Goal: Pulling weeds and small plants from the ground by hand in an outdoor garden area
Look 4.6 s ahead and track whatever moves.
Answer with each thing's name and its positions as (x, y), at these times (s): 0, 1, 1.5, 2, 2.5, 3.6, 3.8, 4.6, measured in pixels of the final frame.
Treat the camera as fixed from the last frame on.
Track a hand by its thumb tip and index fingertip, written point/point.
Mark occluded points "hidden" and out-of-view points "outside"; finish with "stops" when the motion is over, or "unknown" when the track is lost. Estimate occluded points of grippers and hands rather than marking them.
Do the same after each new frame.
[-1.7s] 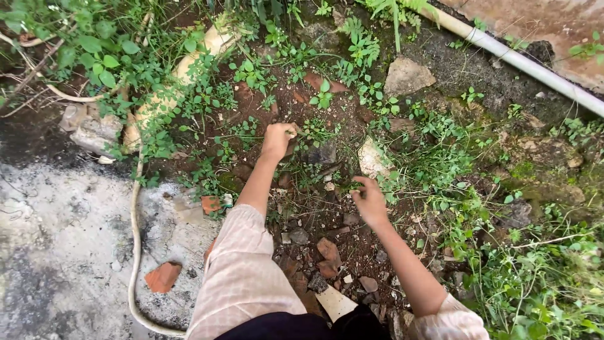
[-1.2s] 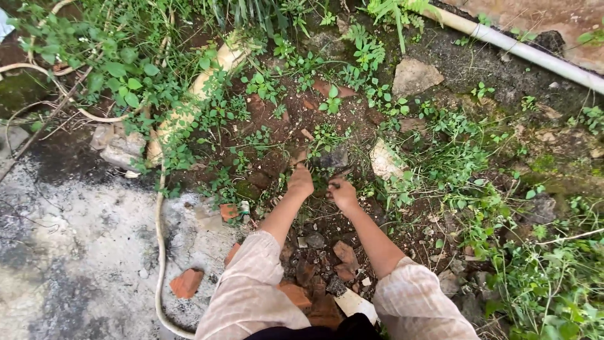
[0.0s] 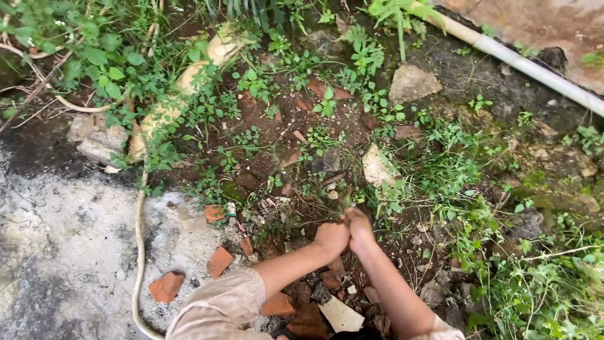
thin grass tuft: (343, 206) (340, 195) (394, 177) hidden hidden hidden hidden hidden
small thin-stemmed weed: (247, 140) (247, 140) (247, 140) (244, 138) (277, 161) hidden hidden hidden
left hand: (348, 237)/(347, 233) (326, 206)/(325, 210) (319, 187)/(319, 153) (256, 146)/(248, 138) (284, 174)/(284, 178) (243, 165)/(244, 171) (203, 140)/(189, 127) (178, 161)/(160, 147)
right hand: (357, 197)/(350, 199) (331, 195)/(339, 198) (398, 170)/(400, 158) (369, 187)/(388, 172) (346, 195)/(355, 181) (321, 207)/(326, 192) (315, 210)/(319, 193) (318, 209)/(321, 192)

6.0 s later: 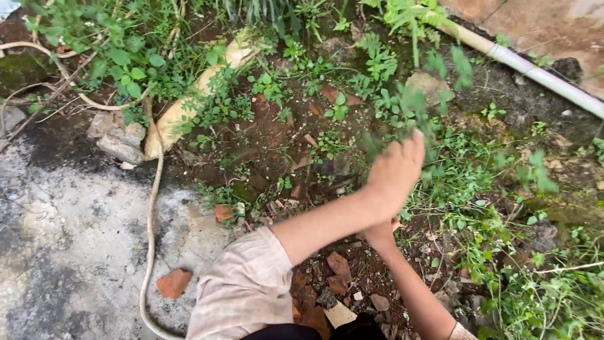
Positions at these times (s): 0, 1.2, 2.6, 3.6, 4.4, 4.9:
bundle of loose weeds: (451, 170) (451, 170) (451, 170) (451, 170) (451, 170) (452, 214)
left hand: (390, 166)/(409, 140) (357, 124)/(374, 117) (394, 126)/(407, 110) (408, 133)/(410, 116) (423, 206)/(430, 173) (424, 232)/(429, 233)
right hand: (362, 213)/(365, 202) (401, 237)/(398, 224) (436, 250)/(432, 238) (431, 262)/(427, 251) (434, 223)/(446, 196) (435, 246)/(433, 247)

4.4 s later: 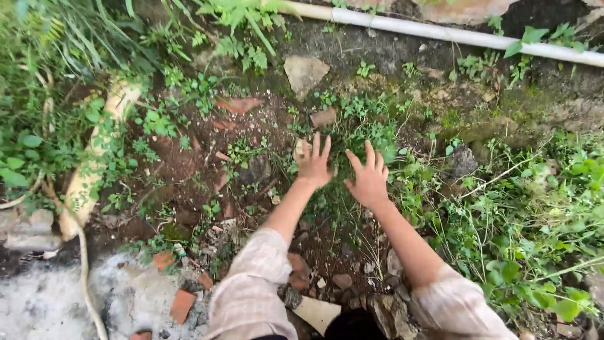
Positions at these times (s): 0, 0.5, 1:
bundle of loose weeds: (354, 151) (360, 166) (398, 166)
left hand: (336, 170)/(331, 138) (351, 191)/(355, 190) (362, 158)/(349, 122)
right hand: (344, 180)/(346, 154) (368, 198)/(368, 200) (398, 175)/(400, 144)

